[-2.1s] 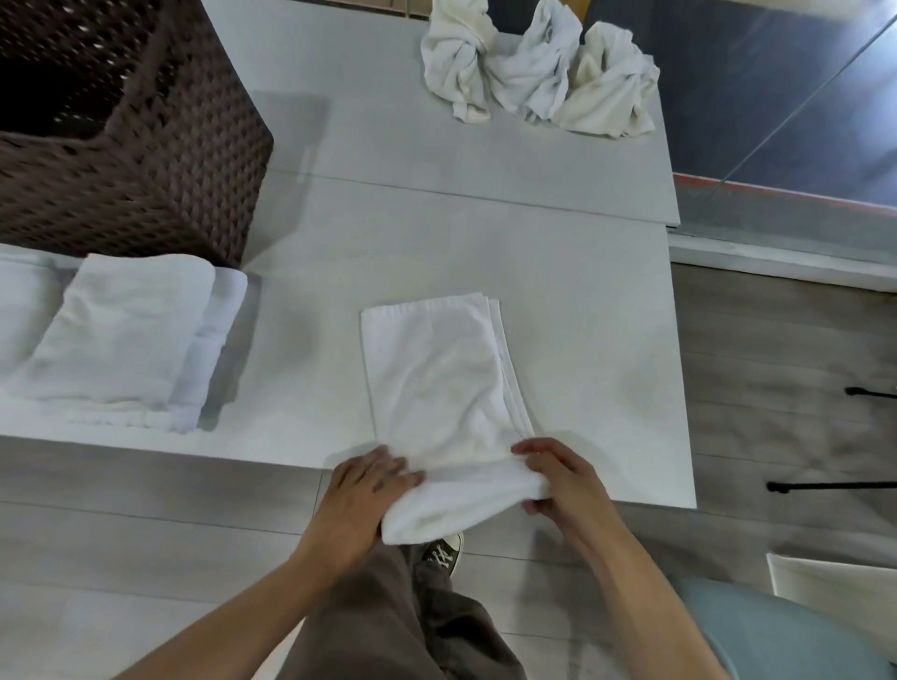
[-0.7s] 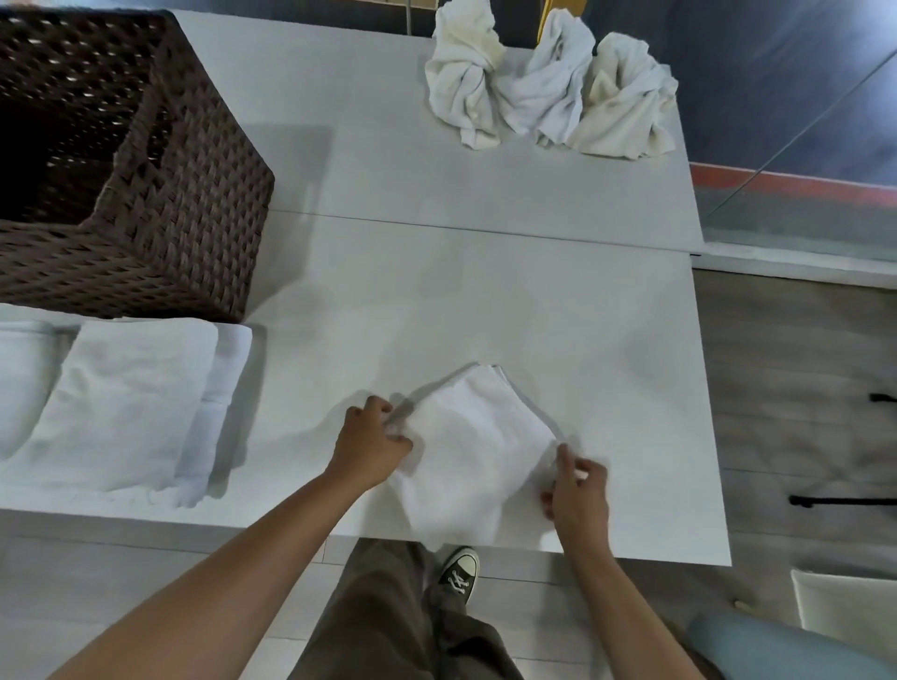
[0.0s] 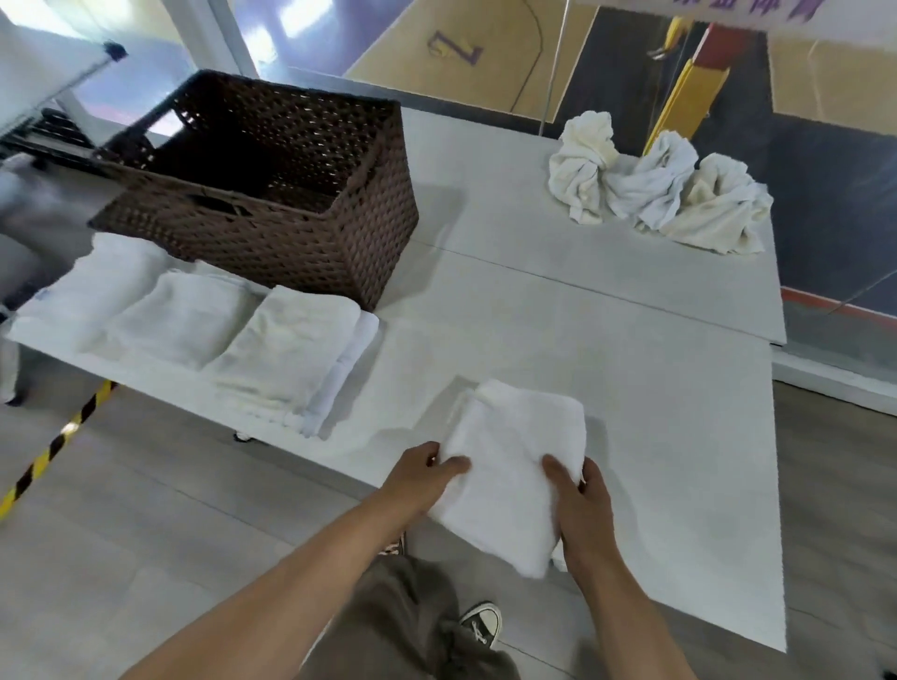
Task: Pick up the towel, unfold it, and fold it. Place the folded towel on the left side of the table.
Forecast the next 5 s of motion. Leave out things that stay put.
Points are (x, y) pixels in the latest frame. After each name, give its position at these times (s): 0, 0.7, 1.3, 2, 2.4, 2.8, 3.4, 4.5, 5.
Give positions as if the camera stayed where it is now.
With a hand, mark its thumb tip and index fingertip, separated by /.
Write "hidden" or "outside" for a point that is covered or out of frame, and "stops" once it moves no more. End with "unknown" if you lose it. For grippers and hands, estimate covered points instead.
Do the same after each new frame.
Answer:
white folded towel: (510, 474) (331, 392) (289, 338) (293, 345) stops
cream towel with label: (582, 165) (582, 165) (582, 165) (582, 165) (582, 165) (582, 165) (582, 165) (582, 165) (563, 191)
left hand: (471, 459)/(458, 470) (229, 376)/(237, 373) (213, 325)/(215, 295) (225, 354)/(241, 329) (238, 336)/(262, 305) (354, 322)/(375, 291) (493, 300)/(503, 278) (514, 237)/(519, 227) (502, 267)/(509, 255)
right hand: (547, 462)/(555, 456) (328, 366)/(360, 353) (292, 321)/(321, 287) (296, 343)/(315, 312) (314, 337)/(338, 301) (450, 355)/(482, 317) (568, 338)/(591, 297) (566, 212)/(574, 188) (554, 244)/(552, 231)

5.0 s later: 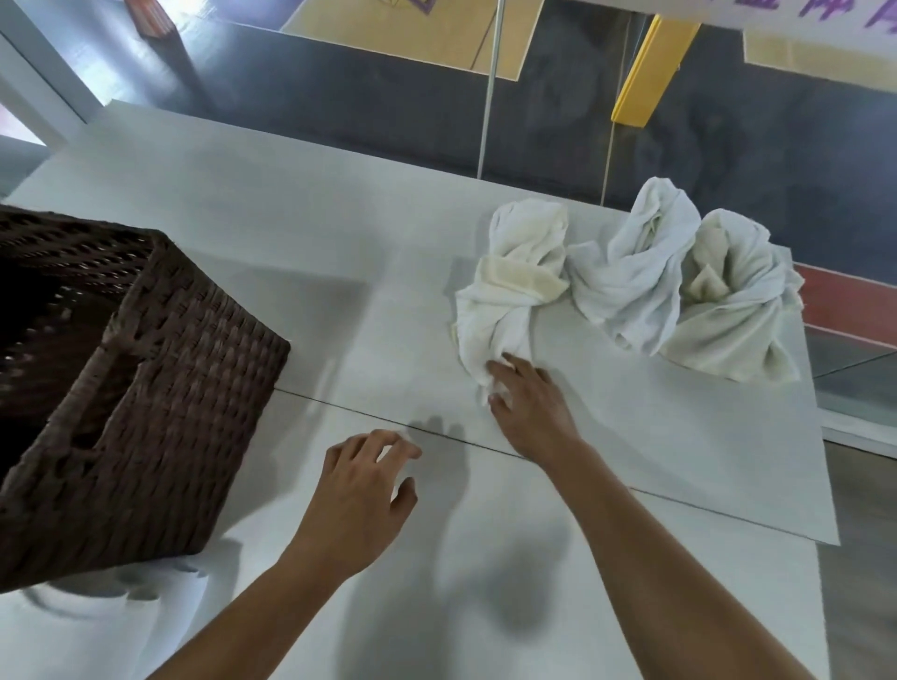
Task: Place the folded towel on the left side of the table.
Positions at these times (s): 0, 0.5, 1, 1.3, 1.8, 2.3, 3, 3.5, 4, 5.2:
cream towel with label: (509, 287) (481, 428) (457, 497) (410, 613) outside outside (576, 609) (680, 571) (517, 625) outside
left hand: (403, 484)/(416, 458) (432, 518)/(456, 446) (447, 540)/(449, 548) (367, 617)/(355, 664) unknown
right hand: (494, 396)/(492, 365) (406, 632)/(406, 565) (449, 548)/(468, 503) (453, 615)/(464, 565) outside outside outside outside outside outside

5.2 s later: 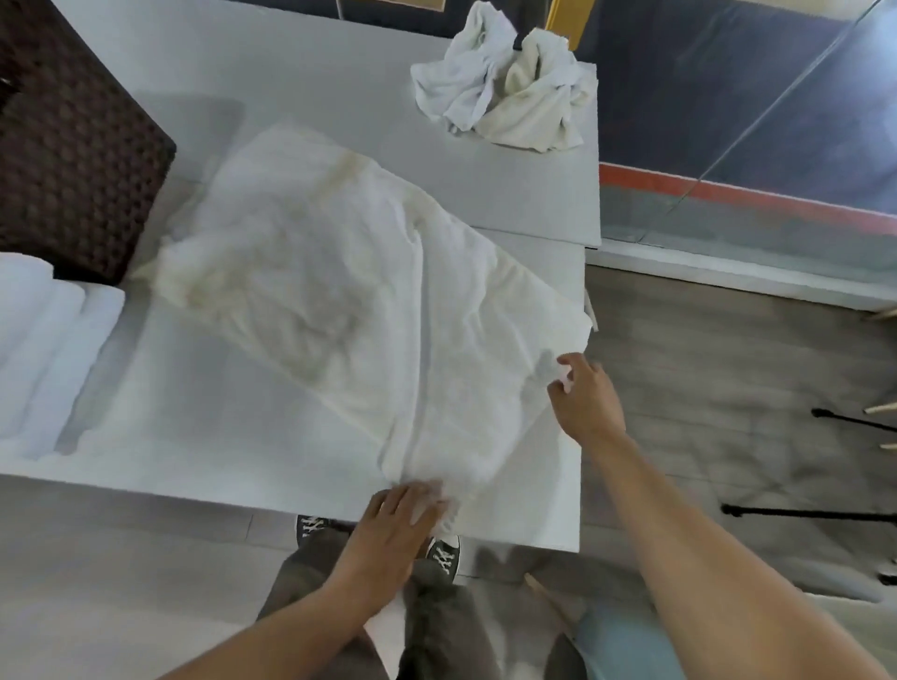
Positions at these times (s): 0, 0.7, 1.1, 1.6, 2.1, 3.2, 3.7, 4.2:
cream towel with label: (378, 308) (394, 354) (380, 387) (319, 447) (273, 402) (321, 312) (316, 311) (315, 342)
left hand: (390, 586)/(433, 516) (443, 556)/(445, 548) (390, 601)/(381, 611) (239, 617)/(236, 639) (79, 462)/(108, 460) (145, 263)/(135, 259) (228, 363)/(232, 325) (237, 499)/(257, 441)
right hand: (559, 383)/(561, 361) (586, 375)/(583, 372) (573, 461)/(582, 460) (603, 507)/(624, 487) (531, 310)/(516, 306) (387, 181)/(410, 163) (352, 348)/(337, 337) (332, 432)/(328, 390)

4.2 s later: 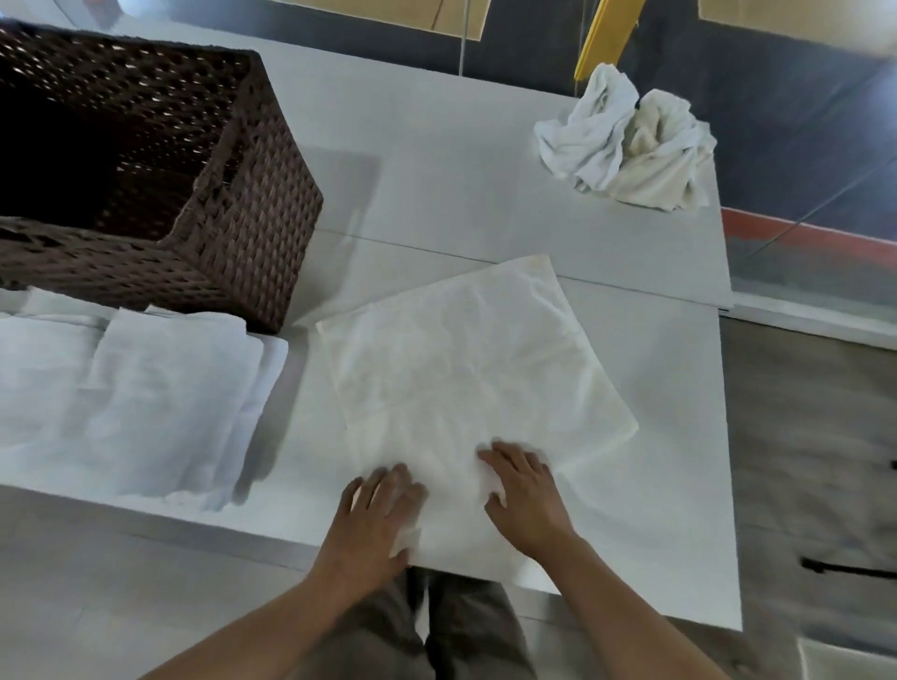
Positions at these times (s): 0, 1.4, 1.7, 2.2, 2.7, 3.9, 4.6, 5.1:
cream towel with label: (469, 400) (492, 434) (490, 408) (480, 385) (469, 386) (490, 439) (477, 440) (469, 421)
left hand: (402, 558)/(415, 498) (336, 434)/(331, 434) (345, 363)/(344, 362) (370, 345)/(365, 325) (442, 454)/(452, 416) (453, 537)/(475, 505) (434, 458)/(431, 465) (432, 380)/(412, 412)
right hand: (494, 494)/(483, 449) (661, 478)/(658, 478) (649, 401)/(647, 389) (611, 375)/(614, 359) (558, 391)/(566, 359) (563, 520)/(555, 500) (543, 440)/(542, 440) (511, 399)/(526, 376)

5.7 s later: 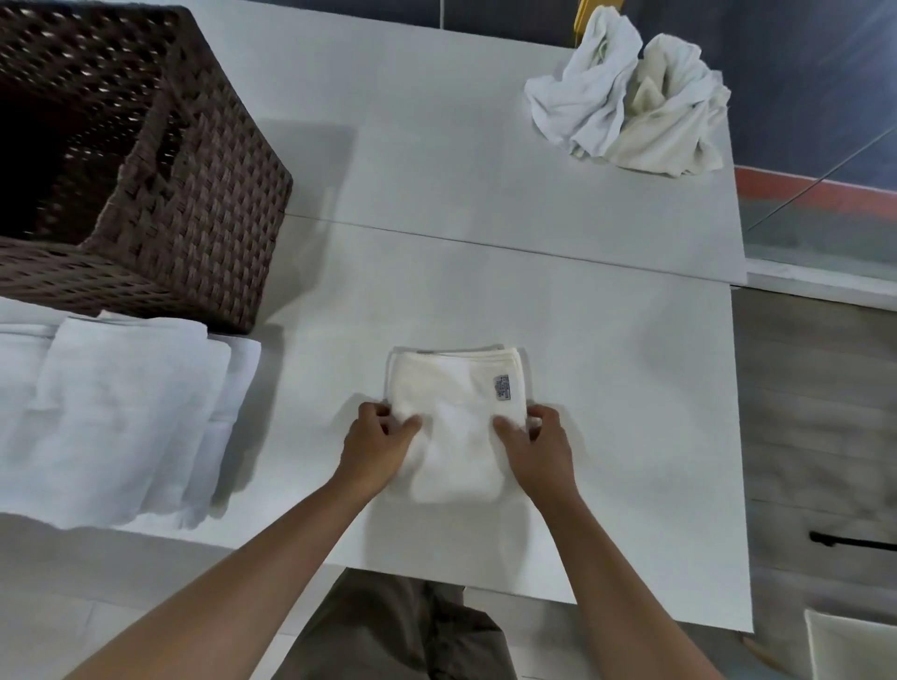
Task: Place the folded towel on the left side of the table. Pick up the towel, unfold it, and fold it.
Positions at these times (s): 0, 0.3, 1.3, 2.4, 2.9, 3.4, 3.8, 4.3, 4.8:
cream towel with label: (457, 423) (455, 458) (219, 480) outside outside stops
left hand: (418, 418)/(391, 415) (401, 454)/(389, 440) (13, 494)/(32, 455) outside outside outside outside (10, 487)/(48, 438) (260, 379)/(285, 340)
right hand: (498, 419)/(520, 413) (492, 451)/(490, 457) (254, 482)/(247, 441) outside outside outside outside (186, 511)/(224, 449) (394, 408)/(424, 356)

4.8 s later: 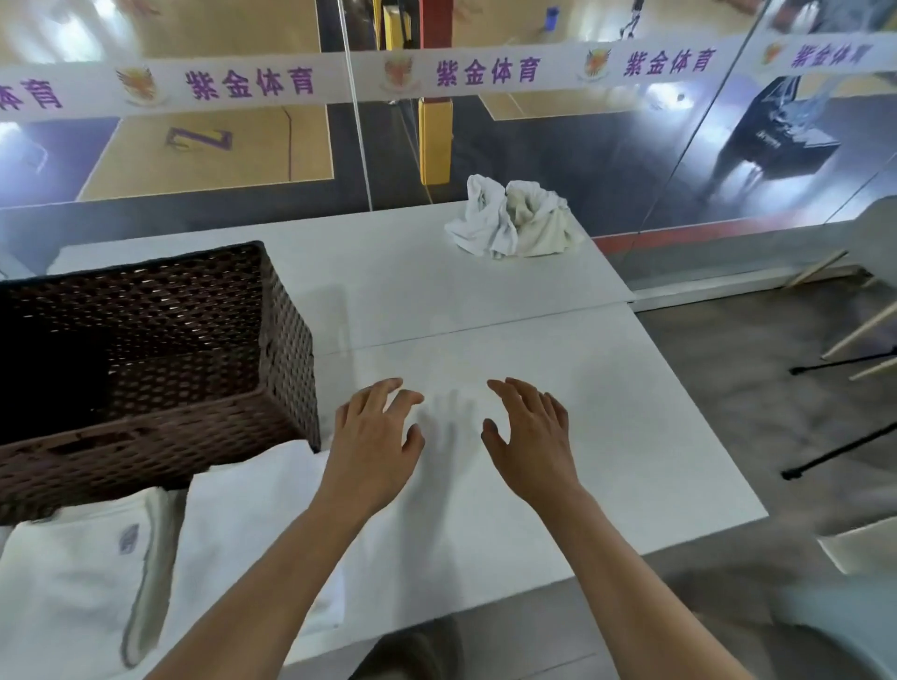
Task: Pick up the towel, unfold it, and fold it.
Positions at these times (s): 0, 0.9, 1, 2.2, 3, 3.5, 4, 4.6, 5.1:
white crumpled towel: (481, 217) (481, 217) (481, 217) (471, 320) (484, 362) (468, 442) (473, 436) (452, 195) (464, 283)
left hand: (414, 422)/(418, 395) (462, 348)/(460, 327) (466, 354)/(463, 331) (475, 398)/(467, 367) (462, 312)/(457, 319) (476, 462)/(454, 435) (453, 426)/(448, 430) (343, 155)/(358, 151) (362, 229)/(372, 214)
right hand: (492, 418)/(497, 379) (511, 293)/(505, 273) (508, 280)/(503, 260) (520, 368)/(507, 362) (539, 282)/(533, 284) (515, 401)/(510, 381) (502, 379)/(501, 375) (559, 96)/(545, 104) (567, 208)/(558, 218)

